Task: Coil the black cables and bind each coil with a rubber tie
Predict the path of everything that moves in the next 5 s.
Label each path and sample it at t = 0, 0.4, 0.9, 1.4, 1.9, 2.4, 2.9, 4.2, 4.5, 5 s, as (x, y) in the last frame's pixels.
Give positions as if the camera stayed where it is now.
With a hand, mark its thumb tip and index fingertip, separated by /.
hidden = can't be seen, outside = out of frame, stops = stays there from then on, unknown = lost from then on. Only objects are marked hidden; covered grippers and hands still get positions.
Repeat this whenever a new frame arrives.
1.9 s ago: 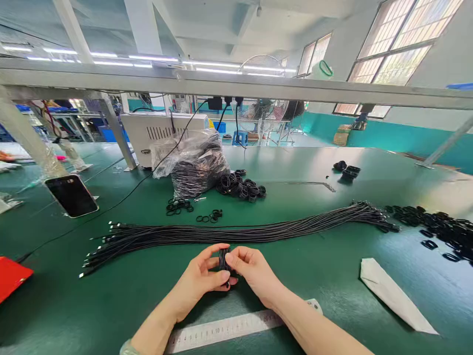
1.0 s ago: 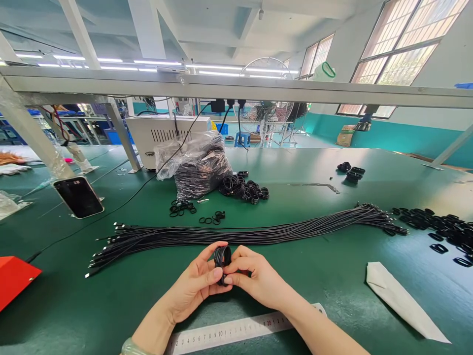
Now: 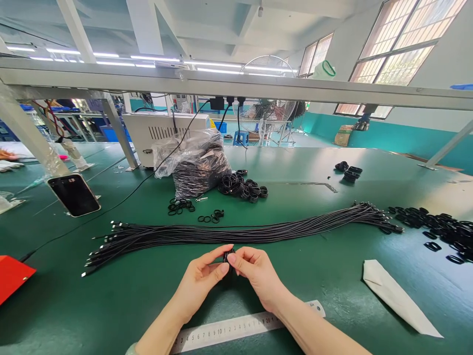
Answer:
left hand: (230, 263)/(233, 244) (235, 270)/(232, 239) (238, 274)/(232, 241) (237, 276)/(234, 243) (235, 269)/(227, 237) (235, 273)/(231, 246) (237, 278)/(232, 249) stops
right hand: (230, 252)/(238, 268) (229, 259)/(232, 262) (238, 240)/(236, 265) (233, 248)/(238, 263) (232, 256)/(232, 263) (232, 270)/(234, 265) (232, 272)/(237, 273) (232, 254)/(240, 262) (229, 266)/(237, 267) (231, 262)/(237, 264)

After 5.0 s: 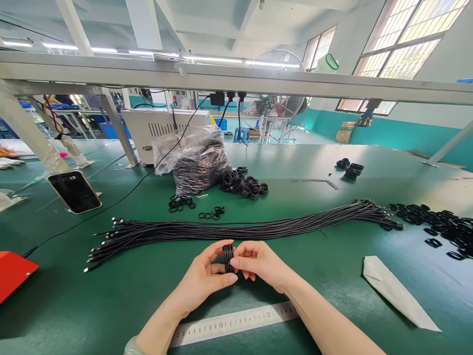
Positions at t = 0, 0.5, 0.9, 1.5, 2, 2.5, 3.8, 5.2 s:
coiled black cable: (229, 259) (227, 259) (230, 267) (231, 266) (225, 262) (227, 263) (222, 266) (226, 265)
left hand: (237, 274)/(232, 239) (235, 267)/(230, 239) (234, 268)/(239, 252) (236, 272)/(238, 251) (234, 268)/(231, 241) (237, 274)/(234, 248) (226, 275)/(229, 239) (230, 269)/(231, 240)
right hand: (231, 259)/(237, 260) (232, 260)/(236, 257) (222, 296)/(221, 249) (222, 293)/(219, 249) (233, 264)/(231, 262) (233, 261)/(237, 267) (230, 263)/(227, 263) (232, 256)/(231, 257)

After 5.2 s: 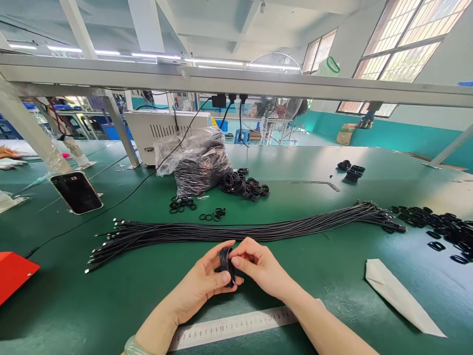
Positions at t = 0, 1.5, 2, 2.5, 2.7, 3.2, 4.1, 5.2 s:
coiled black cable: (227, 266) (223, 267) (230, 268) (239, 291) (233, 300) (232, 306) (230, 290) (231, 295)
left hand: (232, 271)/(232, 241) (225, 274)/(229, 243) (237, 287)/(235, 243) (235, 313)/(231, 302) (227, 318)/(225, 302) (224, 327)/(225, 315) (240, 318)/(237, 268) (243, 320)/(244, 277)
right hand: (233, 258)/(232, 259) (231, 285)/(236, 280) (242, 281)/(245, 264) (246, 308)/(252, 288) (245, 329)/(247, 301) (245, 315)/(248, 323) (250, 293)/(247, 292) (241, 303)/(245, 311)

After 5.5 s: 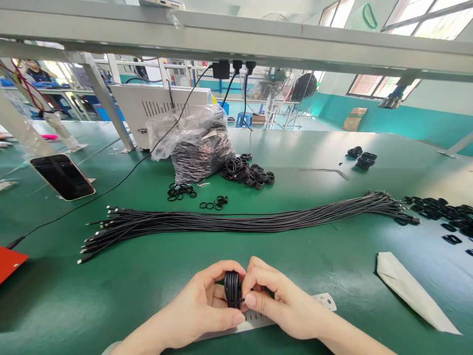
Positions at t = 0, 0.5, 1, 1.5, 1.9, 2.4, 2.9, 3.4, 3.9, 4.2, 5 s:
coiled black cable: (233, 291) (231, 302) (229, 308) (207, 262) (198, 269) (209, 288) (207, 287) (205, 275) (215, 261) (218, 254) (215, 251)
steel ruler: (255, 319) (255, 319) (255, 319) (254, 324) (259, 304) (266, 285) (264, 283) (264, 277) (279, 255) (274, 266) (257, 293)
left hand: (245, 317)/(246, 273) (232, 328)/(238, 275) (221, 321)/(240, 256) (203, 242)/(216, 229) (206, 238)/(218, 257) (220, 255)/(234, 286) (220, 257)/(231, 286) (218, 253)/(226, 267) (212, 250)/(218, 243) (210, 244)/(221, 237) (205, 241)/(216, 231)
right hand: (245, 295)/(249, 305) (247, 280)/(255, 292) (251, 267)/(249, 265) (259, 329)/(258, 313) (264, 291)/(260, 304) (260, 275)/(261, 284) (259, 271)/(260, 278) (265, 260)/(269, 275) (275, 243)/(275, 253) (265, 256)/(267, 265) (254, 281)/(258, 289)

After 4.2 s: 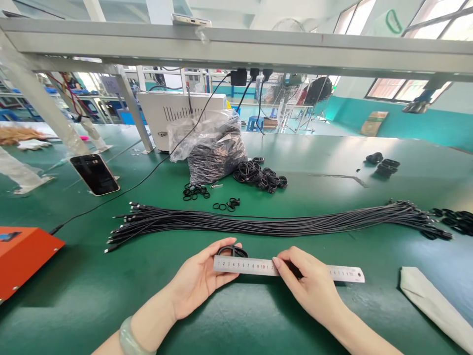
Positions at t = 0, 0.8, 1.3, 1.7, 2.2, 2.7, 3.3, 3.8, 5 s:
coiled black cable: (231, 253) (228, 250) (237, 261) (239, 266) (245, 274) (251, 270) (245, 269) (247, 273) (254, 271)
steel ruler: (288, 268) (269, 295) (266, 298) stops
left hand: (223, 243)/(234, 237) (219, 240)/(229, 231) (224, 250)/(238, 238) (226, 253)/(241, 242) (233, 263)/(245, 253) (240, 272)/(243, 268) (243, 264)/(243, 252) (244, 268)/(244, 254) (242, 261)/(254, 263)
right hand: (278, 258)/(280, 268) (266, 283)/(270, 291) (266, 275)/(265, 279) (270, 282)/(254, 265) (277, 275)/(270, 263) (263, 272)/(260, 263) (256, 280)/(256, 283) (259, 273)/(260, 285) (272, 254)/(258, 255)

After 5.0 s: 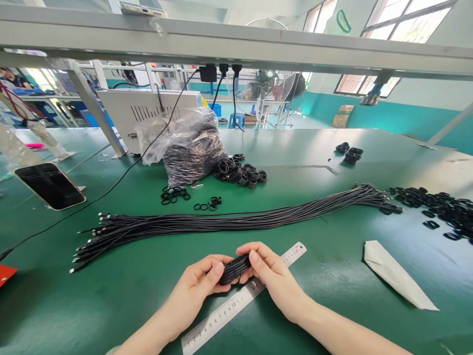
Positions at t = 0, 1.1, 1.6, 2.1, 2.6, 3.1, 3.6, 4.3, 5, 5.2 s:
coiled black cable: (235, 268) (244, 273) (234, 265) (237, 274) (238, 290) (240, 311) (238, 297) (232, 279) (228, 264) (228, 268)
left hand: (223, 261)/(236, 261) (236, 279)/(238, 300) (228, 265)/(231, 273) (228, 265)/(225, 281) (228, 291)/(226, 302) (225, 298)/(221, 323) (227, 282)/(218, 309) (223, 277)/(226, 258) (219, 266)/(222, 247) (219, 262)/(225, 247)
right hand: (251, 249)/(239, 252) (245, 257)/(242, 265) (242, 256)/(238, 249) (246, 256)/(243, 262) (248, 283)/(257, 280) (261, 313)/(259, 304) (252, 308)/(257, 295) (240, 296)/(248, 286) (242, 270)/(244, 261) (238, 287)/(243, 268)

